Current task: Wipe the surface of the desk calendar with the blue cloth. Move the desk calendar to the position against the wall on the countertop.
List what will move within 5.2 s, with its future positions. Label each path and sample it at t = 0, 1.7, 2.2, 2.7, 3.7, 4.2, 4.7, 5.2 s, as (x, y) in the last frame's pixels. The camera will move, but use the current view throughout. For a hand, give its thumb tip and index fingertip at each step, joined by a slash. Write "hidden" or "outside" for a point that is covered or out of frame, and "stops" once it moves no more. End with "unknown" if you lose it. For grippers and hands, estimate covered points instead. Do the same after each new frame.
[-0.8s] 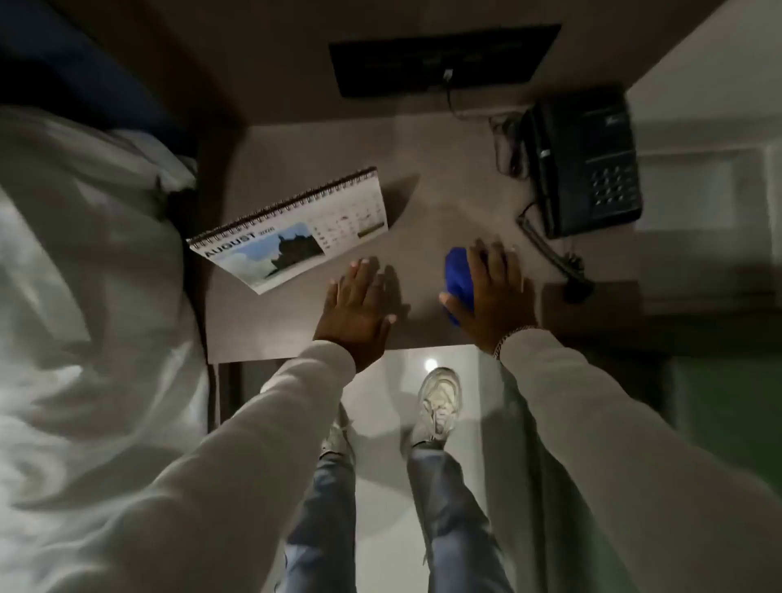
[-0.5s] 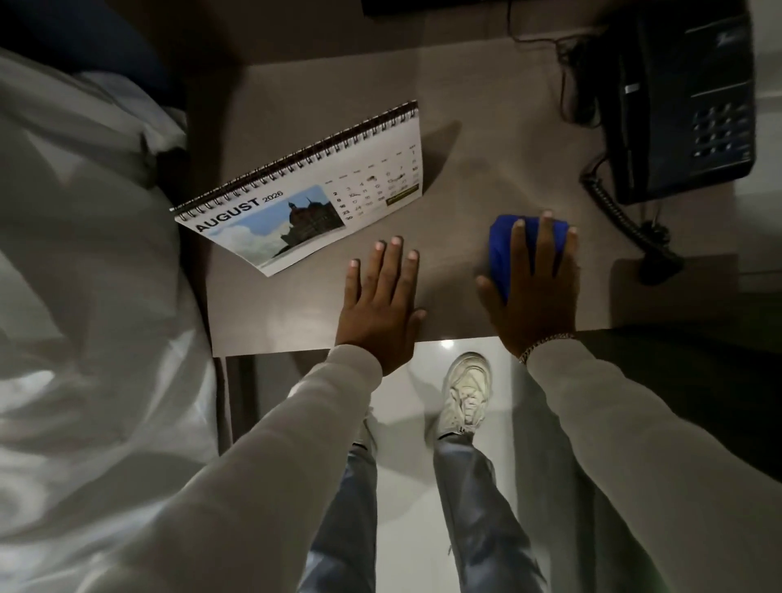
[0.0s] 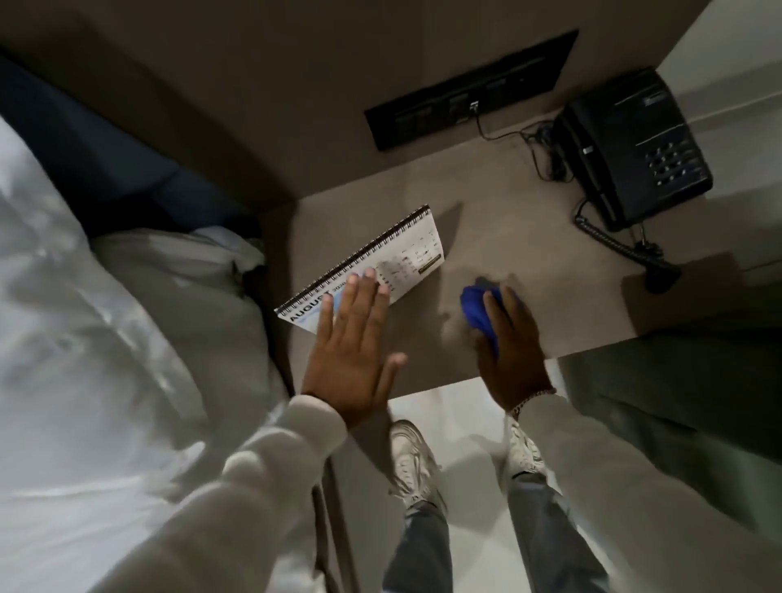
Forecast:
spiral-bound desk calendar: (364, 271) (382, 273) (380, 273) (379, 275) (377, 273) (378, 279) (362, 286) (365, 280)
blue cloth: (484, 313) hidden (432, 296) (430, 296) (417, 294) (524, 326) (441, 376) (441, 376)
left hand: (402, 349)/(382, 289) (382, 304)/(386, 234) (372, 303)/(388, 234) (369, 306)/(386, 235) (364, 308)/(383, 239) (366, 300)/(380, 235) (287, 313)/(259, 285) (245, 289)/(275, 281)

